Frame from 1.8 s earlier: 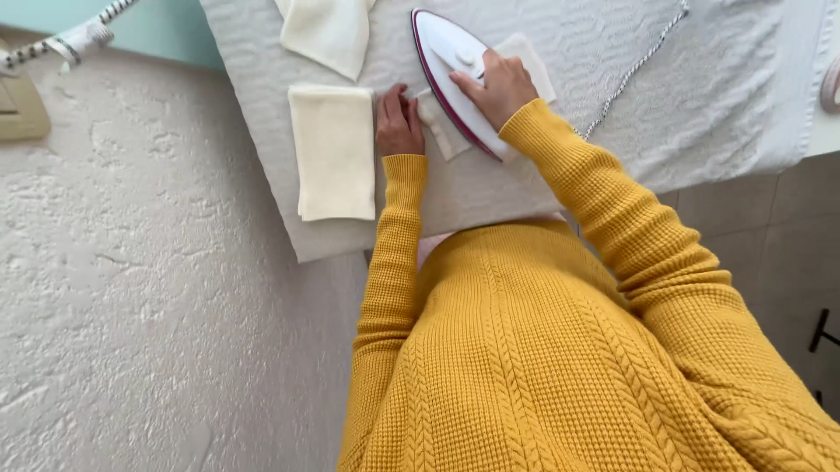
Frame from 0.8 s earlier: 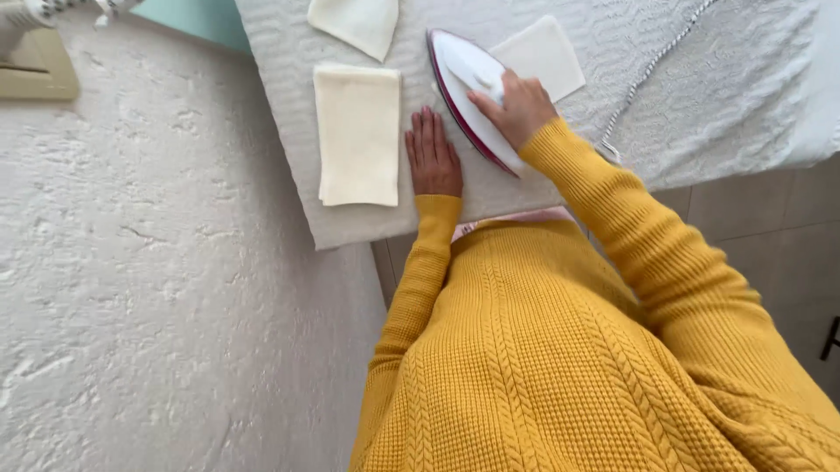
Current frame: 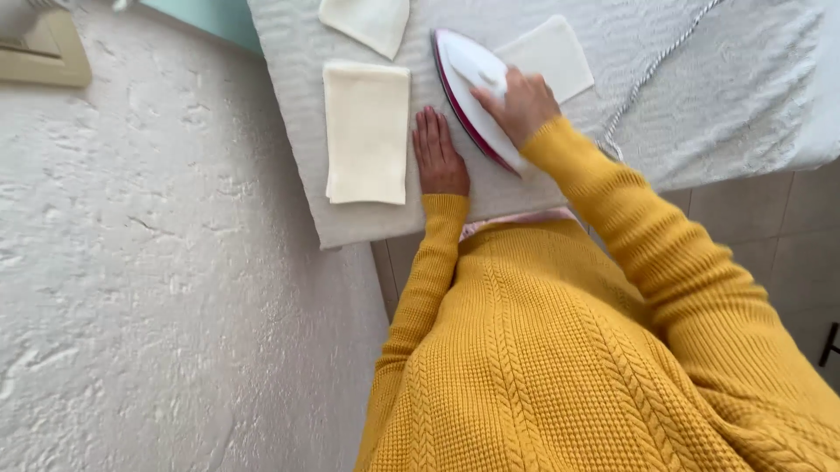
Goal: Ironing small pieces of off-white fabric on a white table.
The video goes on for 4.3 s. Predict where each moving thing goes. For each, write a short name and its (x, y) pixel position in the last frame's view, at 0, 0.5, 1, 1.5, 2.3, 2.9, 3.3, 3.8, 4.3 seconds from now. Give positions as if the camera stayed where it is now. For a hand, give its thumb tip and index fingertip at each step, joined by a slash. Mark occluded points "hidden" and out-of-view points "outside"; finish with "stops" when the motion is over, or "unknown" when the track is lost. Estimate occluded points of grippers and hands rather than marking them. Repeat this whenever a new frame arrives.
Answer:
white and magenta iron: (482, 98) (472, 91) (489, 108) (479, 95) (469, 88) (486, 102) (495, 83) (501, 65) (521, 61)
left hand: (444, 143)/(437, 113) (444, 145)/(437, 114) (445, 143)/(436, 112) (444, 144)/(436, 111) (443, 143)/(435, 111) (442, 143)/(434, 111) (444, 145)/(437, 110) (474, 105)/(454, 68) (479, 101)/(451, 66)
right hand: (472, 89)/(503, 83) (467, 85)/(499, 85) (480, 101)/(509, 93) (471, 89)/(505, 86) (458, 67)/(496, 72) (477, 88)/(510, 80) (486, 68)/(522, 65) (495, 54)/(532, 49) (513, 41)/(547, 36)

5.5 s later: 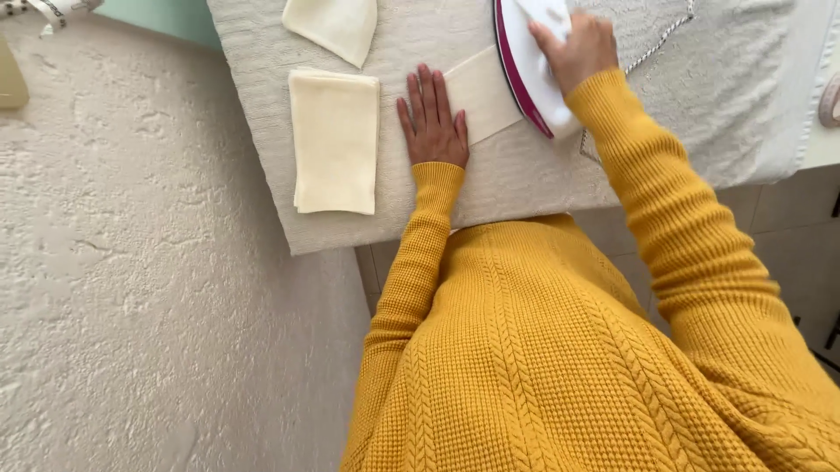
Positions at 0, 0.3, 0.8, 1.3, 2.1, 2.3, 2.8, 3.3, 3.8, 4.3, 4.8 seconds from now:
white and magenta iron: (539, 55) (543, 55) (558, 69) (627, 20) (644, 18) (644, 18) (644, 18) (644, 18) (644, 18) (639, 36) (536, 57)
off-white fabric piece: (488, 92) (488, 92) (488, 92) (500, 104) (331, 163) (333, 157) (343, 151) stops
off-white fabric piece: (335, 22) (335, 22) (335, 22) (335, 22) (335, 22) (335, 22) outside (467, 100) (525, 112) (508, 108) (491, 100)
left hand: (461, 107)/(433, 71) (461, 110)/(434, 74) (461, 107)/(433, 71) (451, 105)/(424, 81) (331, 201)/(312, 198) (329, 201)/(309, 199) (312, 197)/(265, 195) (451, 78)/(444, 54) (448, 126)/(446, 126) (439, 115)/(432, 119) (499, 113)/(476, 74)
right hand: (532, 27)/(564, 27) (536, 25)/(568, 24) (555, 43)/(579, 55) (591, 3)/outside (330, 94)/(333, 76) (333, 85)/(335, 69) (358, 26)/(362, 24) (464, 108)/(451, 58) (545, 66)/(550, 43) (640, 11)/(654, 14) (528, 57)/(555, 53)

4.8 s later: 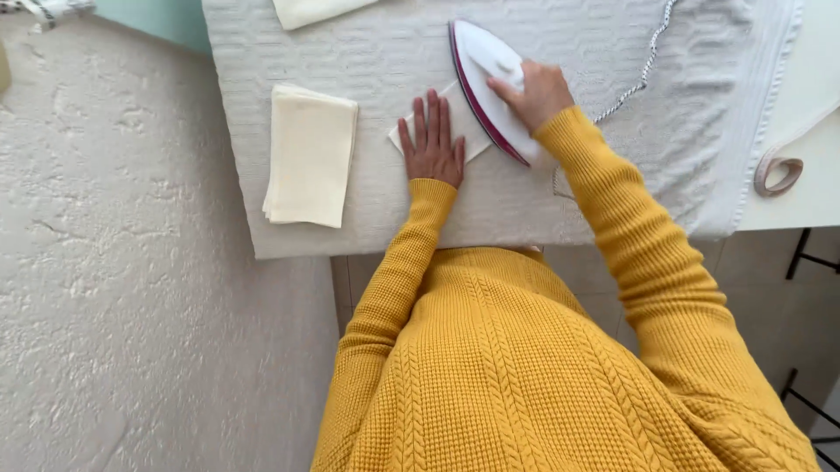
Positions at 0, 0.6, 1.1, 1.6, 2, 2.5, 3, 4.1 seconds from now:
white and magenta iron: (497, 89) (488, 92) (481, 109) (444, 112) (436, 144) (416, 134) (434, 159) (426, 149)
left hand: (462, 138)/(442, 100) (460, 136)/(436, 100) (434, 154)/(410, 119) (409, 180)/(381, 152) (407, 185)/(379, 157) stops
right hand: (489, 89)/(516, 88) (477, 86)/(504, 84) (469, 100)/(490, 87) (440, 115)/(468, 109) (424, 140)/(454, 131) (412, 142)/(443, 132) (418, 156)/(446, 139) (417, 151)/(446, 142)

